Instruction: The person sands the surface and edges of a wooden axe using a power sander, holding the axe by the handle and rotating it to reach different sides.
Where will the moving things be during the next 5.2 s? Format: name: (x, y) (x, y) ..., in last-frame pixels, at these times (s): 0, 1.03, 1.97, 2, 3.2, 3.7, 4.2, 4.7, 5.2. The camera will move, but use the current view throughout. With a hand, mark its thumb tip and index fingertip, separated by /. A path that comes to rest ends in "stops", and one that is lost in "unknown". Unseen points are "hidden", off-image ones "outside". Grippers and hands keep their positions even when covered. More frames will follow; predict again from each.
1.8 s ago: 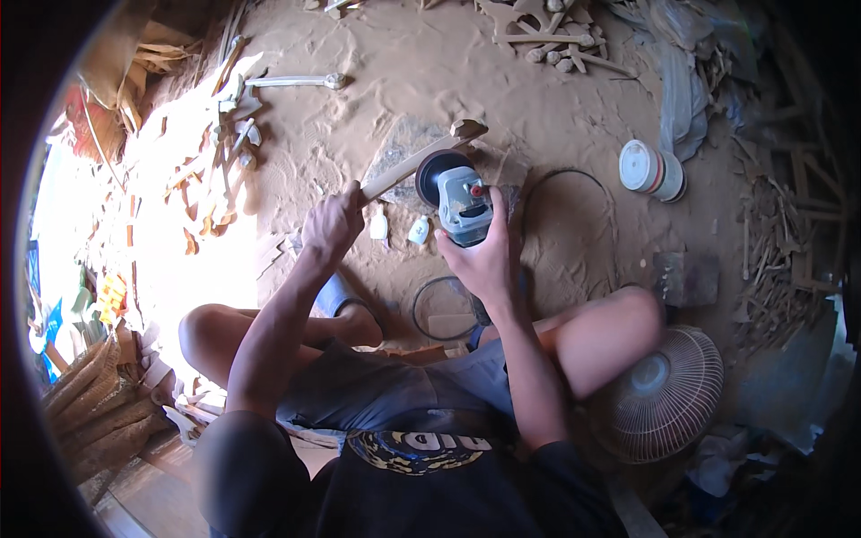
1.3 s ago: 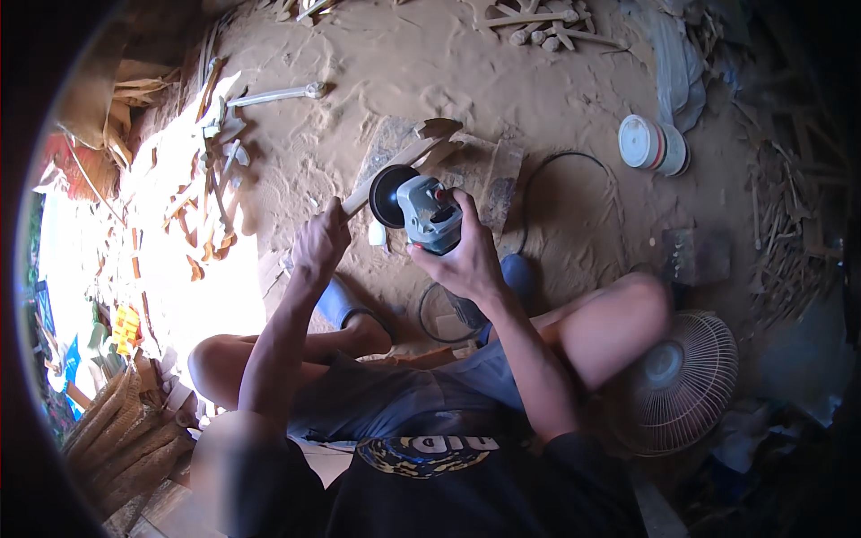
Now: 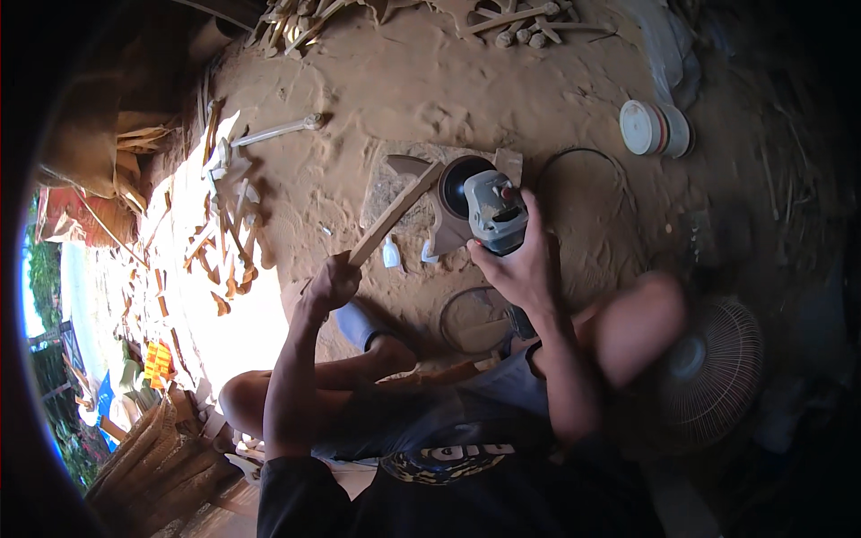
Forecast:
power sander (angle grinder): (492, 210) (487, 209) (521, 232) (519, 231) (538, 238) (541, 238) (574, 233) (530, 244) (519, 246)
wooden axe: (400, 210) (407, 222) (416, 219) (414, 218) (437, 232) (436, 233) (335, 243) (312, 283) (325, 289)
left hand: (357, 269)/(353, 259) (355, 266)/(354, 267) (355, 268)/(353, 255) (355, 268)/(352, 255) (393, 268)/(388, 268) (392, 269)/(386, 268) (396, 213)/(386, 206) (378, 218)/(364, 214) (390, 226)/(375, 220)
right hand: (471, 247)/(510, 191) (479, 242)/(518, 188) (497, 223)/(523, 194) (497, 224)/(525, 194) (522, 230)/(539, 213) (526, 232)/(554, 215) (556, 228)/(590, 204) (505, 280)/(543, 226) (489, 280)/(536, 226)

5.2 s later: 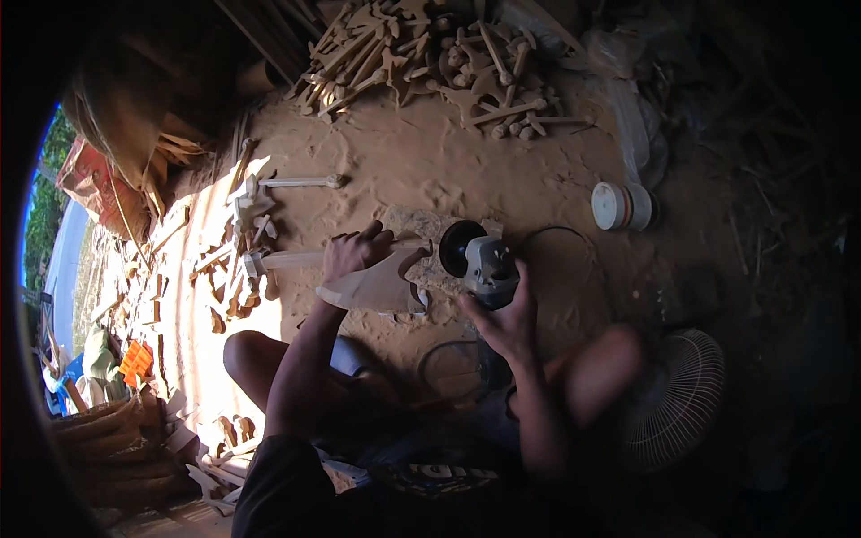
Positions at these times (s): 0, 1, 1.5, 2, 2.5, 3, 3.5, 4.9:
power sander (angle grinder): (490, 273) (604, 290) (612, 285) (611, 289) (610, 281) (594, 262) (567, 276) (608, 291)
wooden axe: (350, 269) (358, 180) (343, 184) (375, 185) (334, 132) (236, 240) stops
wooden axe: hidden hidden hidden hidden (218, 481) (218, 481) (227, 482) (380, 268)
left hand: (395, 254)/(385, 249) (330, 183)/(327, 178) (274, 212)/(291, 200) (323, 226)/(337, 194) (278, 173)/(254, 149) (209, 286)/(183, 275) (268, 483)/(274, 486) (364, 291)/(359, 280)
right hand: (466, 297)/(503, 260) (654, 265)/(628, 243) (664, 266)/(634, 242) (664, 267)/(635, 244) (659, 258)/(633, 237) (628, 221)/(598, 213) (593, 213)/(563, 208) (663, 241)/(619, 243)

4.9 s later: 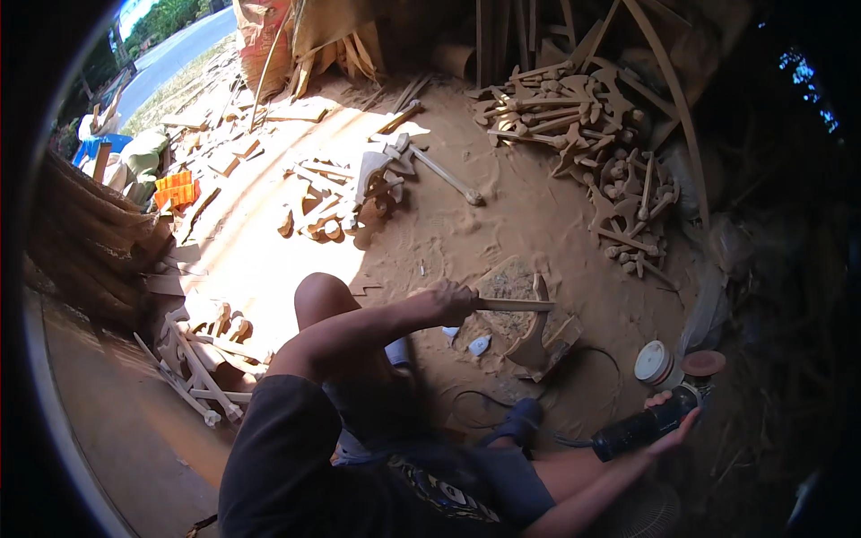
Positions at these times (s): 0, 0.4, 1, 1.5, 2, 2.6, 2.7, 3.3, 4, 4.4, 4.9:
power sander (angle grinder): (648, 421) (619, 399) (554, 331) (516, 322) (526, 320) (539, 314) (544, 314) (554, 311) (586, 325) (557, 316) (549, 314)
wooden axe: (511, 305) (500, 310) (506, 314) (486, 312) (488, 313) (496, 311) (499, 311) (503, 312) (517, 265) (536, 279) (525, 287)
left hand: (467, 308)/(467, 296) (449, 324)/(451, 322) (446, 326)/(440, 329) (448, 316)/(437, 316) (437, 327)/(436, 322) (438, 322)/(437, 317) (439, 321)/(436, 318) (430, 327)/(435, 317) (453, 289)/(454, 284) (479, 280)/(481, 276) (478, 286)/(480, 283)
right hand: (701, 407)/(675, 394) (649, 391)/(635, 372) (540, 344)/(571, 331) (506, 341)/(536, 324) (516, 336)/(543, 324) (529, 328)/(557, 318) (533, 328)/(560, 318) (543, 324)/(570, 316) (570, 336)/(604, 330) (542, 334)/(580, 320) (533, 333)/(571, 318)

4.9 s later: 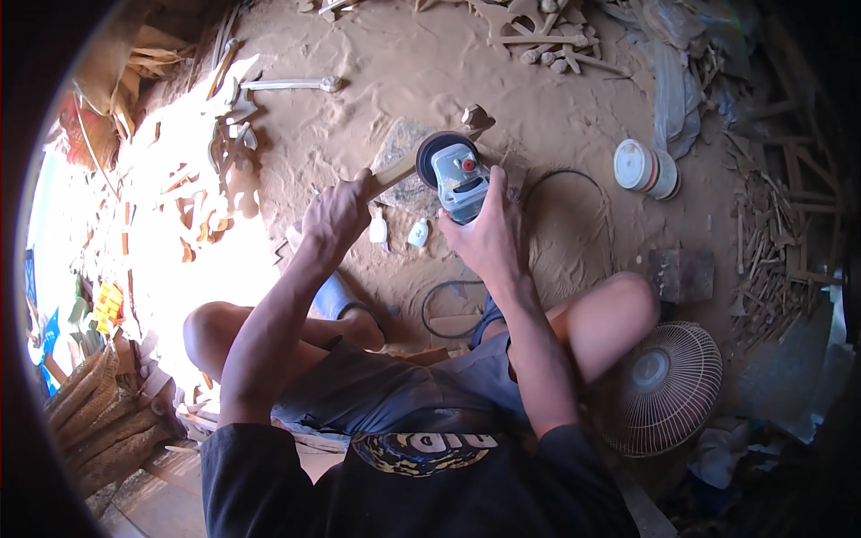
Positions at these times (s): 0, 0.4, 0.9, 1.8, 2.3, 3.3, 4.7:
power sander (angle grinder): (459, 180) (476, 188) (455, 196) (464, 191) (481, 183) (500, 168) (509, 179)
wooden axe: (404, 167) (409, 161) (391, 181) (388, 180) (393, 171) (401, 166) (393, 171)
left hand: (359, 192)/(362, 184) (353, 197)/(354, 192) (351, 205)/(347, 200) (347, 206)/(345, 199) (344, 207)/(342, 199) (344, 209)/(342, 194) (341, 209)/(338, 203)
right hand: (450, 215)/(493, 171) (458, 219)/(502, 186) (442, 226)/(480, 190) (454, 220)/(489, 181) (469, 212)/(505, 177) (490, 195)/(535, 166) (494, 170)/(515, 164)

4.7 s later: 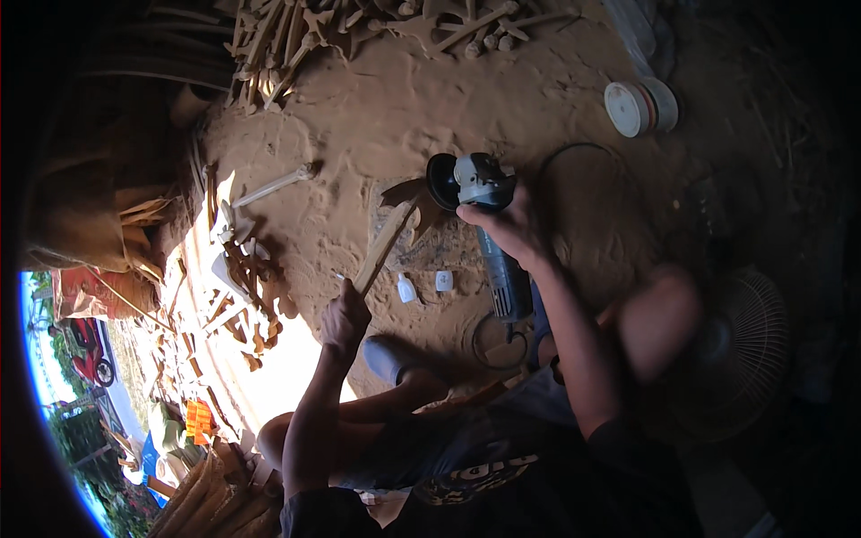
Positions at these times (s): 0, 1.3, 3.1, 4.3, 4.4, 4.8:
power sander (angle grinder): (487, 208) (472, 258) (496, 221) (471, 239) (462, 239) (444, 249)
wooden axe: (387, 239) (430, 261) (441, 250) (416, 220) (417, 220) (410, 237)
left hand: (356, 295)/(351, 290) (398, 291)/(396, 274) (394, 293)/(394, 279) (373, 271)/(374, 267) stops
right hand: (465, 211)/(489, 187) (476, 290)/(501, 237) (494, 248)/(524, 203) (472, 271)/(501, 216) (463, 269)/(488, 216) (449, 280)/(468, 227)

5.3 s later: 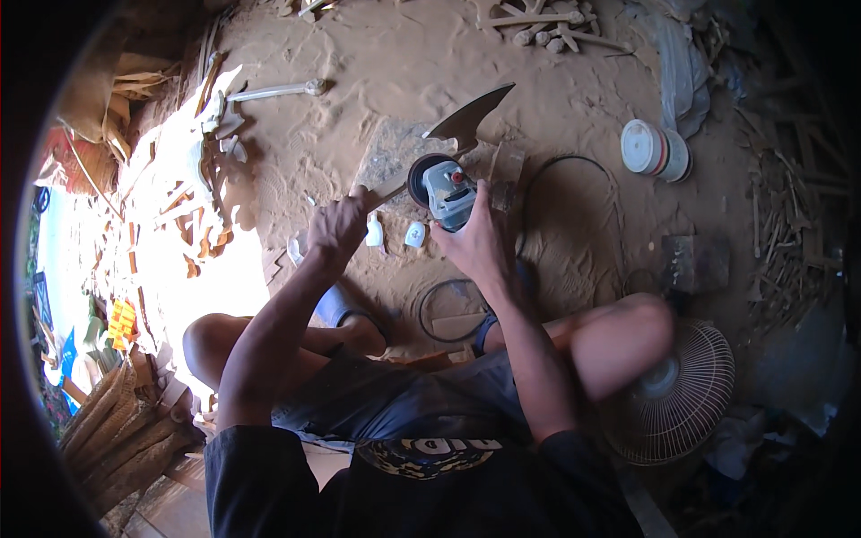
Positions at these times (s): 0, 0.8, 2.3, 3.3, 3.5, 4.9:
power sander (angle grinder): (448, 192) (450, 205) (501, 186) (487, 179) (497, 175) (576, 179)
wooden axe: (404, 186) (407, 177) (408, 177) (409, 182) (412, 180) (302, 102)
left hand: (357, 208)/(355, 204) (354, 213)/(355, 205) (347, 215)/(346, 211) (351, 217)/(346, 215) (352, 216)/(347, 214) (324, 101)/(332, 90)
right hand: (438, 225)/(475, 184) (435, 229)/(464, 198) (481, 208)/(527, 181) (473, 203)/(519, 175) (478, 199)/(528, 176) (546, 194)/(595, 177)

